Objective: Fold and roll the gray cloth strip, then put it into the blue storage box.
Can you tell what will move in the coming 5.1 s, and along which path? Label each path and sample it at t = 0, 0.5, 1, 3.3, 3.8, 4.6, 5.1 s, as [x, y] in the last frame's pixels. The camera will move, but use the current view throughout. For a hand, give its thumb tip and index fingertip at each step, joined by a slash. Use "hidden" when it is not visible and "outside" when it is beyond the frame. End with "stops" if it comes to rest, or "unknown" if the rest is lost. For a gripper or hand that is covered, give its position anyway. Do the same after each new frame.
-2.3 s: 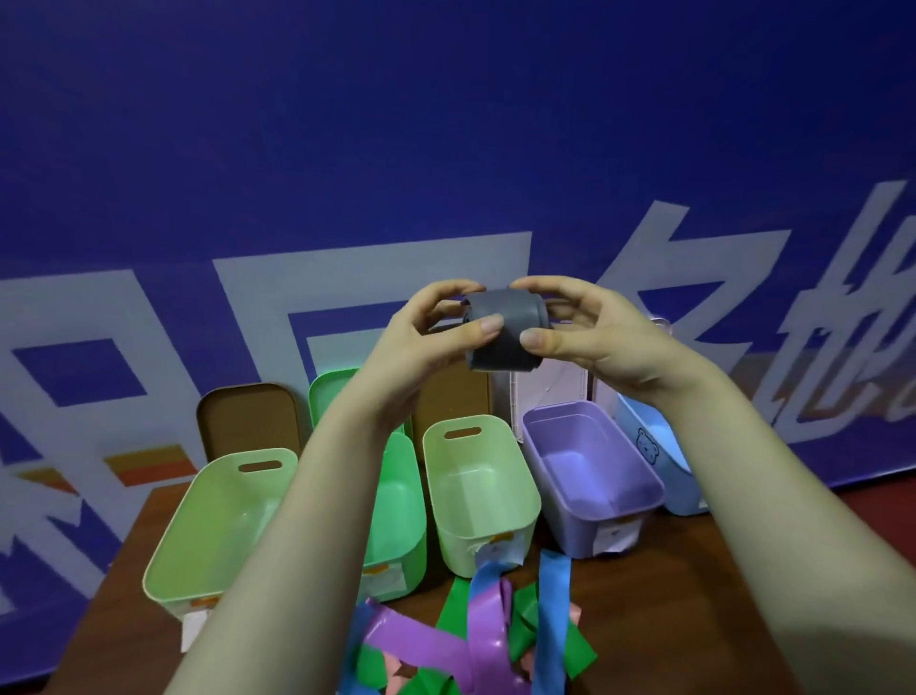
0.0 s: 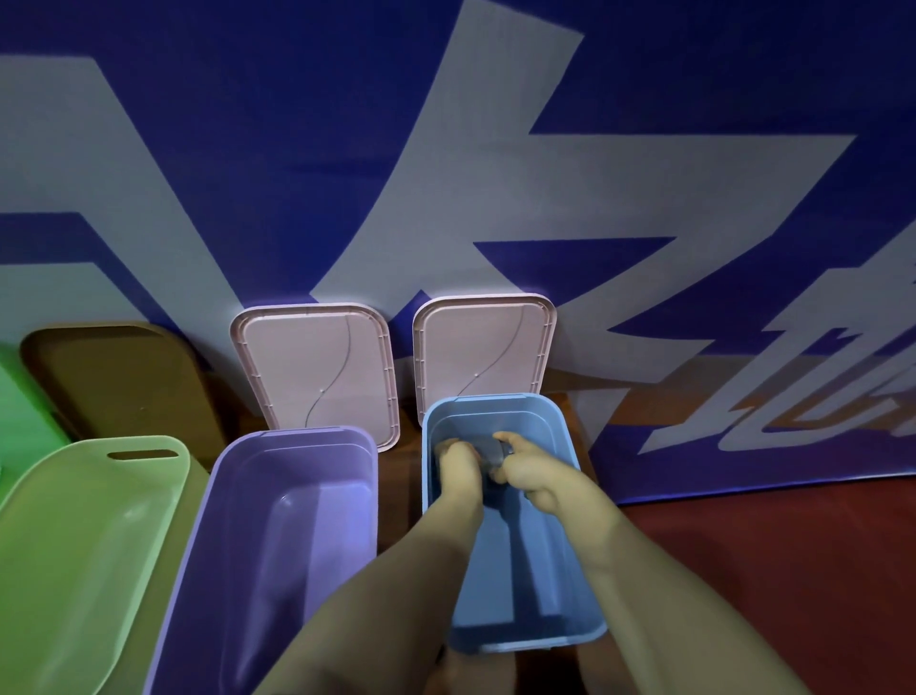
gray cloth strip: [490, 457] [494, 460] [493, 448] [486, 470] [492, 453] [494, 457] [484, 436]
right hand: [497, 479]/[496, 436] [500, 475]/[506, 437] [492, 463]/[505, 442] [486, 481]/[497, 451] [491, 473]/[492, 450] [485, 484]/[498, 452] [494, 458]/[489, 455]

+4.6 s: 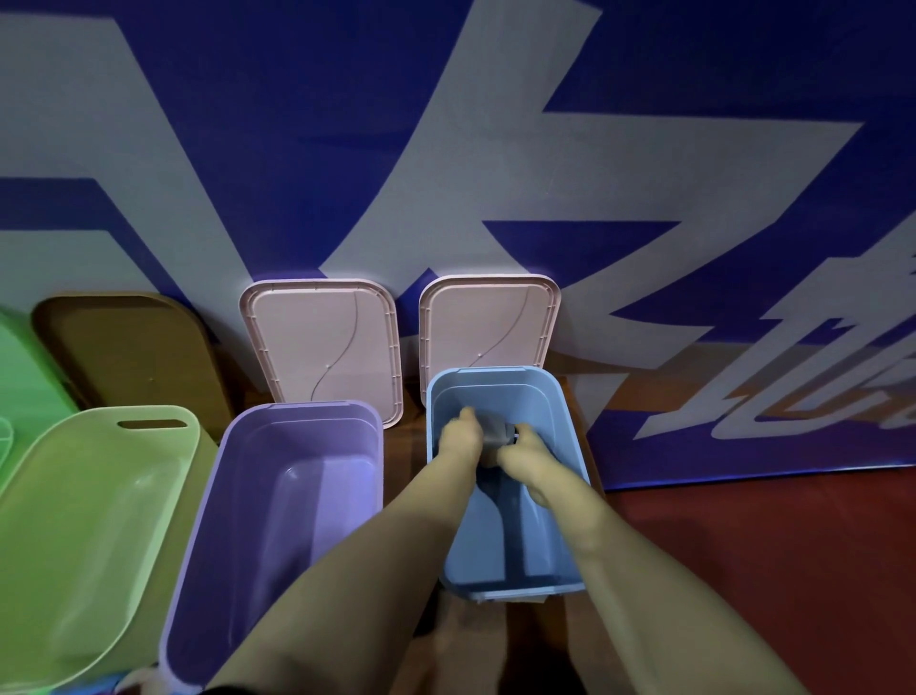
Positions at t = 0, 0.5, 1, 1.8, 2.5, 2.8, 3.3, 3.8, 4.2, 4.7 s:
gray cloth strip: [495, 434] [487, 413] [497, 412] [485, 432] [520, 421] [532, 429] [517, 437] [530, 421] [527, 461] [507, 454]
left hand: [463, 412]/[463, 422] [485, 431]/[480, 416] [479, 428]/[487, 407] [464, 395]/[469, 407] [487, 375]/[514, 374] [513, 396]/[520, 384] [533, 440]/[511, 388] [513, 372]/[514, 381] [526, 404]/[545, 424] [502, 426]/[517, 437]
right hand: [486, 459]/[499, 430] [496, 434]/[490, 432] [523, 403]/[495, 399] [481, 435]/[471, 446] [489, 458]/[534, 415] [496, 475]/[534, 423] [504, 479]/[524, 438] [509, 461]/[543, 412] [518, 510]/[520, 425] [496, 471]/[509, 439]

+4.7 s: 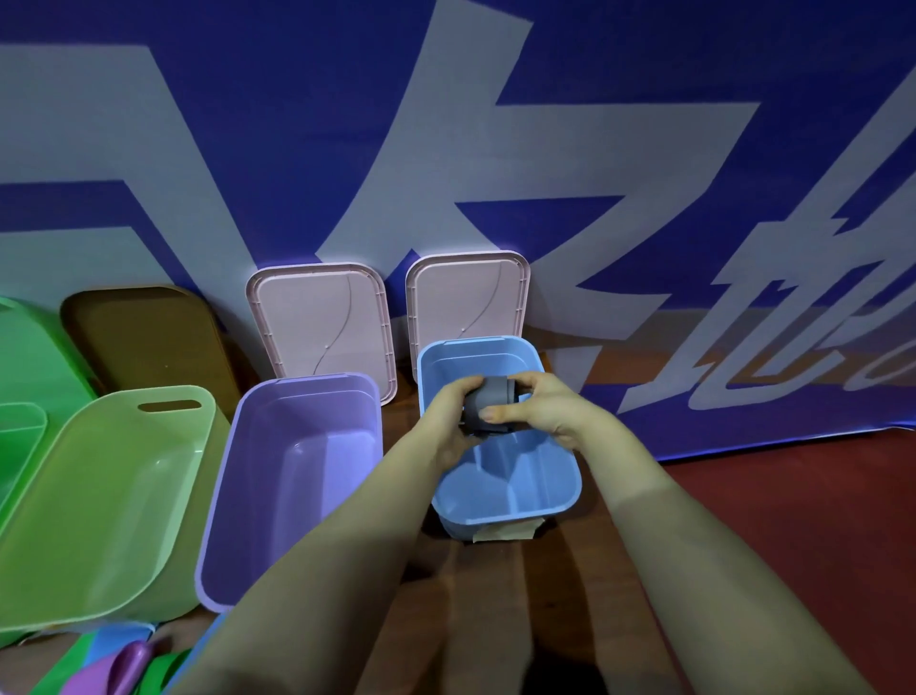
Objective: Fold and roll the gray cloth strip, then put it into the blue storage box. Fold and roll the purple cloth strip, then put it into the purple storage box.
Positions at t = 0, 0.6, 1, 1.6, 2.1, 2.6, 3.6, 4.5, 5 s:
gray cloth strip: [490, 406] [481, 405] [482, 396] [479, 399] [478, 395] [473, 396] hidden hidden hidden
left hand: [483, 380]/[498, 392] [467, 391]/[483, 391] [472, 378]/[476, 392] [451, 385]/[459, 399] [450, 376]/[469, 391] [447, 374]/[463, 392] [150, 425]/[198, 429] outside outside
right hand: [480, 419]/[491, 395] [471, 418]/[470, 397] [473, 406]/[491, 388] [467, 412]/[474, 396] [465, 404]/[473, 391] [479, 383]/[494, 384] [247, 416]/[257, 409] outside outside

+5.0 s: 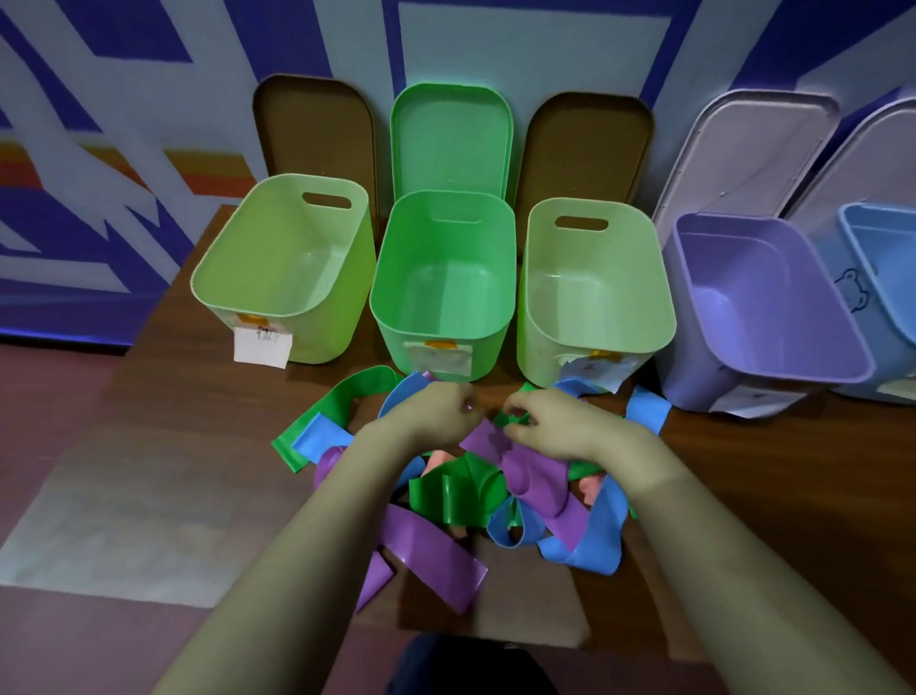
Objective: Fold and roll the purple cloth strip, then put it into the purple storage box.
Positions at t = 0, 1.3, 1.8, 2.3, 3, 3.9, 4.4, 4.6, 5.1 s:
purple cloth strip: [538, 481] [553, 480] [472, 616] outside outside [277, 675] [278, 628] [272, 660] outside
purple cloth strip: [426, 552] [426, 552] [426, 552] [426, 552] [419, 550] [398, 545] [405, 588] [369, 661] outside
left hand: [479, 406]/[473, 417] [507, 445]/[511, 455] [455, 463]/[486, 451] [297, 622]/[331, 608] [304, 618]/[333, 618] [230, 549]/[258, 542] [238, 497]/[269, 509] [232, 520]/[272, 520] outside
right hand: [503, 426]/[502, 413] [585, 423]/[567, 416] [497, 514]/[482, 540] outside [460, 601]/[475, 583] [432, 557]/[402, 534] [366, 657]/[373, 624] outside outside

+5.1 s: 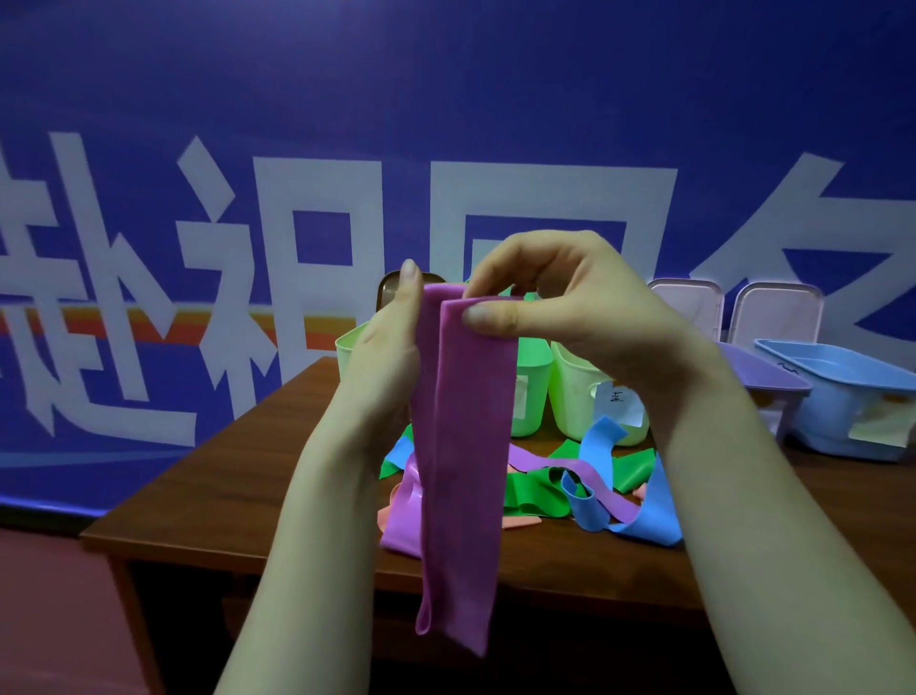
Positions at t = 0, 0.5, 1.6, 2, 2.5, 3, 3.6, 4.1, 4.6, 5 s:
purple cloth strip: [426, 451] [420, 458] [417, 479] [408, 493] [326, 531] [324, 570] [335, 542] [389, 457] [400, 459] [419, 465]
purple cloth strip: [469, 466] [455, 471] [437, 476] [429, 495] [334, 536] [333, 570] [347, 537] [399, 460] [423, 459] [459, 281]
purple cloth strip: [405, 516] [405, 516] [405, 516] [405, 516] [405, 516] [394, 503] [441, 364] [476, 403] [541, 537] [473, 479]
left hand: [411, 258]/[478, 294] [418, 267]/[504, 312] [403, 283]/[513, 348] [402, 304]/[502, 374] [338, 365]/[388, 386] [318, 372]/[380, 402] [343, 369]/[388, 382] [430, 312]/[443, 333] [430, 263]/[480, 284] [436, 243]/[505, 286]
right hand: [465, 317]/[467, 299] [444, 313]/[454, 299] [435, 328]/[449, 317] [428, 348]/[439, 328] [434, 480]/[429, 456] [454, 466]/[452, 461] [501, 299]/[496, 282] [500, 266]/[491, 246] [524, 310]/[505, 293] [476, 306]/[472, 286]

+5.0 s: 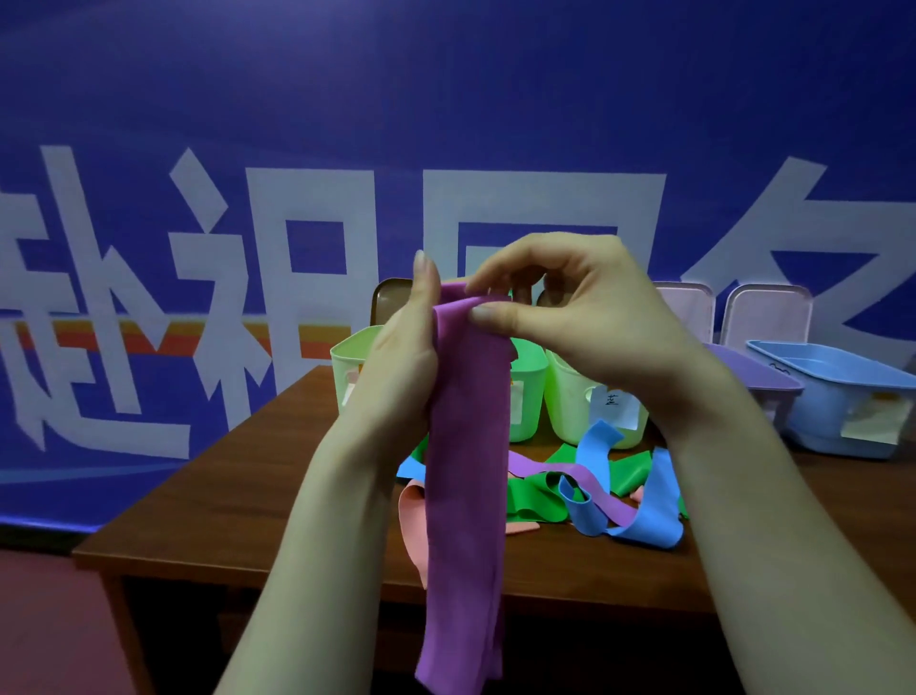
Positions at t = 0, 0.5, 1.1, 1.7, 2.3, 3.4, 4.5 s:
purple cloth strip: [416, 473] [441, 481] [465, 471] [445, 472] [446, 446] [444, 455] [433, 506]
purple cloth strip: [452, 289] [451, 474] [474, 468] [456, 472] [457, 447] [452, 467] [440, 505]
purple cloth strip: [468, 487] [499, 459] [528, 446] [502, 423] [500, 403] [482, 413] [468, 469]
purple cloth strip: [572, 473] [572, 473] [572, 473] [572, 473] [572, 473] [520, 458] [551, 357]
left hand: [430, 253]/[499, 294] [438, 260]/[525, 310] [436, 261]/[544, 304] [444, 271]/[479, 292] [454, 251]/[492, 269] [450, 279]/[499, 299] [461, 343]/[461, 352]
right hand: [470, 314]/[466, 294] [476, 304]/[479, 289] [484, 301]/[492, 290] [503, 453]/[507, 452] [519, 445]/[515, 437] [521, 478]/[534, 460] [520, 323]/[509, 298]

